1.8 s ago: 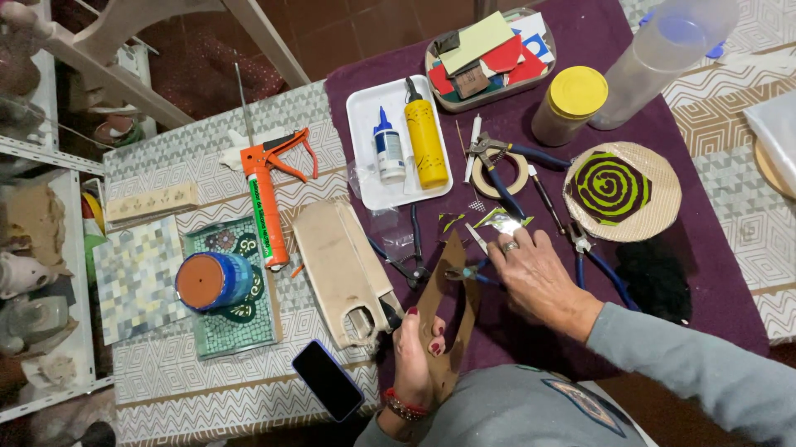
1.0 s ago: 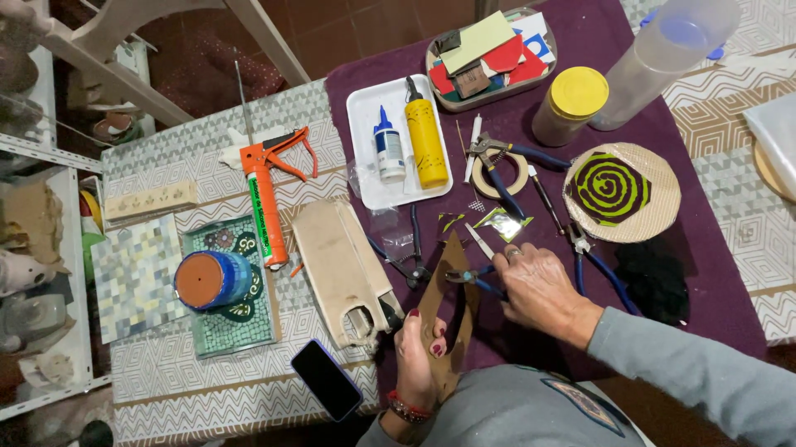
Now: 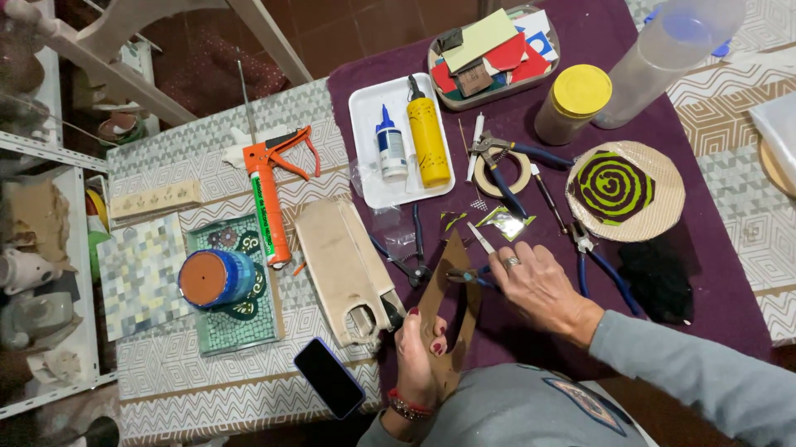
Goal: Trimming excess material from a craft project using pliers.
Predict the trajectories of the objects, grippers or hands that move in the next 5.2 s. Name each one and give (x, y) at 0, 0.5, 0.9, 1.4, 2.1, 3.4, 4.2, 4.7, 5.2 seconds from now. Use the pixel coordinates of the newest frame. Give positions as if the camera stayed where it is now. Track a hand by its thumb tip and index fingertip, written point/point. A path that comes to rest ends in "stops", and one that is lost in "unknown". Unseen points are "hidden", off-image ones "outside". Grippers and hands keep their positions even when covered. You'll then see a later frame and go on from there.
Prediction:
blue-handled pliers: (476, 277) (475, 277) (476, 276) (484, 274) (478, 276) (480, 279) (476, 282) (492, 283) (480, 279)
right hand: (508, 270)/(499, 249) (519, 281)/(511, 262) (517, 288)/(511, 266) (517, 293)/(524, 277) (513, 270)/(510, 260) (525, 286)/(519, 269) (513, 265)/(508, 256) (523, 303)/(533, 283) (515, 304)/(511, 261)

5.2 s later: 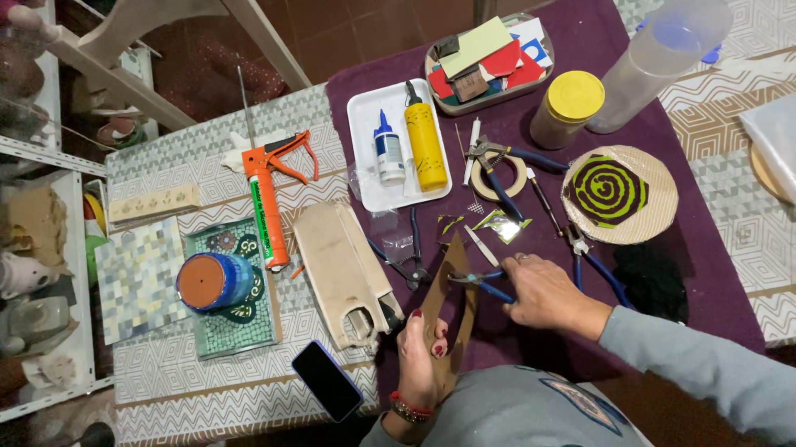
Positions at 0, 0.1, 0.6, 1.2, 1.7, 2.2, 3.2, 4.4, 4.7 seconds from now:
left hand: (416, 314)/(439, 323) (417, 317)/(441, 323) (418, 318)/(439, 334) (419, 319)/(437, 337) (418, 316)/(442, 334) (420, 319)/(444, 336) stops
right hand: (513, 306)/(510, 263) (511, 306)/(511, 269) (511, 297)/(513, 276) (516, 296)/(513, 273) (523, 302)/(522, 273) (514, 294)/(511, 264) (517, 270)/(507, 254) (518, 302)/(520, 270) (518, 300)/(521, 278)

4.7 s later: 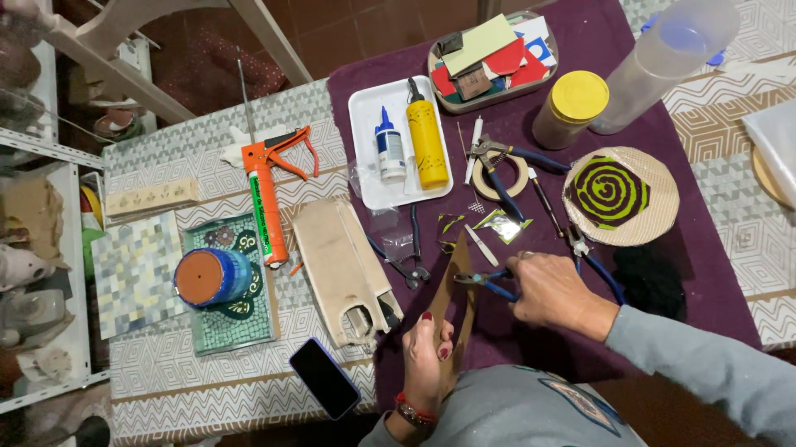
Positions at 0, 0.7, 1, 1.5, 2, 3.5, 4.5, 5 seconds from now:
right hand: (519, 300)/(522, 278) (527, 295)/(514, 262) (518, 275)/(507, 253) (515, 271)/(505, 248) (519, 302)/(516, 264) (526, 300)/(521, 269) (525, 297)/(522, 272) (527, 293)/(523, 271)

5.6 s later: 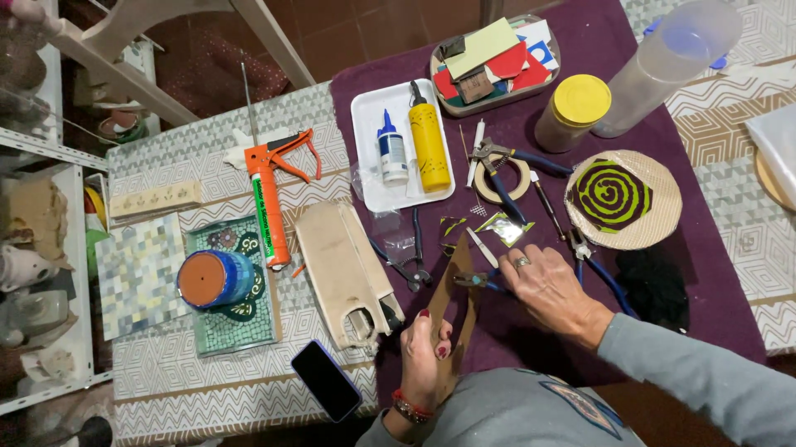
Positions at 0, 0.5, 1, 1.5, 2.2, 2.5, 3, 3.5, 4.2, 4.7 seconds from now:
right hand: (520, 274)/(511, 256) (523, 299)/(517, 276) (512, 311)/(515, 290) (531, 296)/(529, 268) (514, 308)/(517, 286) (514, 305)/(518, 286) (530, 298)/(524, 284) (515, 305)/(513, 271) (516, 303)/(516, 275) (519, 296)/(517, 275)

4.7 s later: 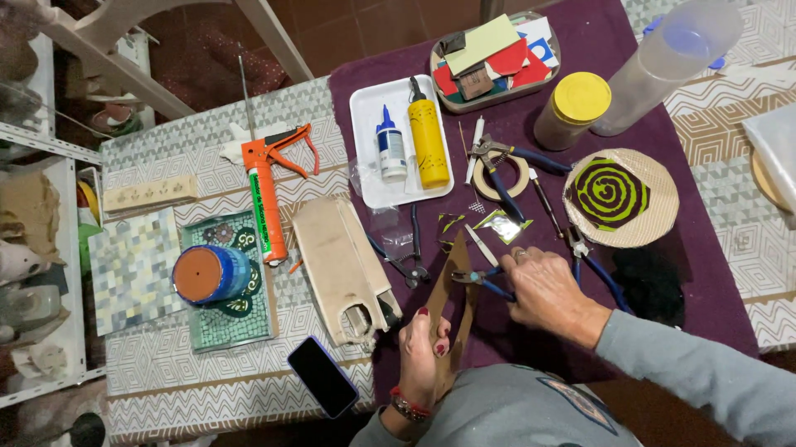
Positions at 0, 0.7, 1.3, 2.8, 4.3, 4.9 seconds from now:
blue-handled pliers: (480, 278) (481, 278) (481, 278) (480, 281) (497, 276) (480, 276)
right hand: (520, 293)/(518, 271) (524, 296)/(510, 258) (511, 302)/(511, 267) (509, 305)/(515, 288) (541, 297)/(540, 270) (513, 300)/(512, 265)

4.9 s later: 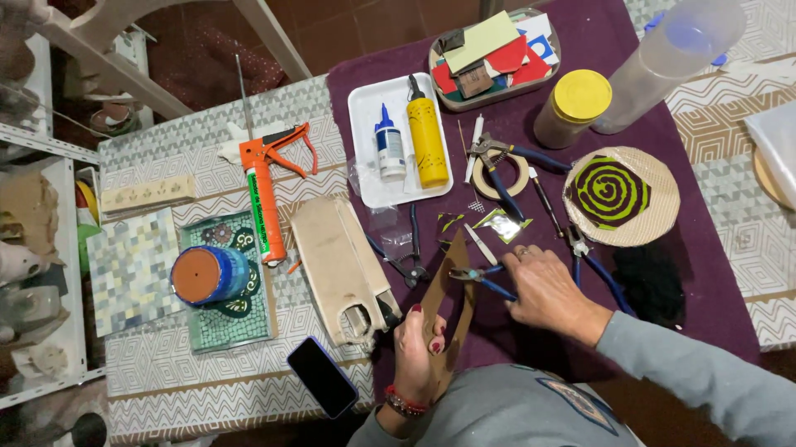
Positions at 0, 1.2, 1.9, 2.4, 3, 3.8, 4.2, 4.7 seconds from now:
brown board with oval cutout: (448, 307) (447, 309) (450, 309) (438, 312) (434, 331) (440, 337) (448, 327) (448, 332)
blue-handled pliers: (480, 276) (479, 279) (491, 281) (484, 270) (520, 297) (500, 307) (496, 299) (491, 295)
left hand: (414, 311)/(440, 324) (417, 315)/(441, 335) (423, 314)/(445, 338) (392, 294)/(422, 292) (399, 332)/(429, 321) (402, 330)/(431, 371) (428, 333)/(452, 348) (426, 332)/(445, 349)
right hand: (513, 300)/(512, 265) (519, 296)/(515, 270) (533, 284)/(531, 272) (524, 287)/(510, 246) (524, 324)/(508, 322) (534, 333)/(531, 291) (533, 322)/(528, 276) (530, 309)/(520, 270)

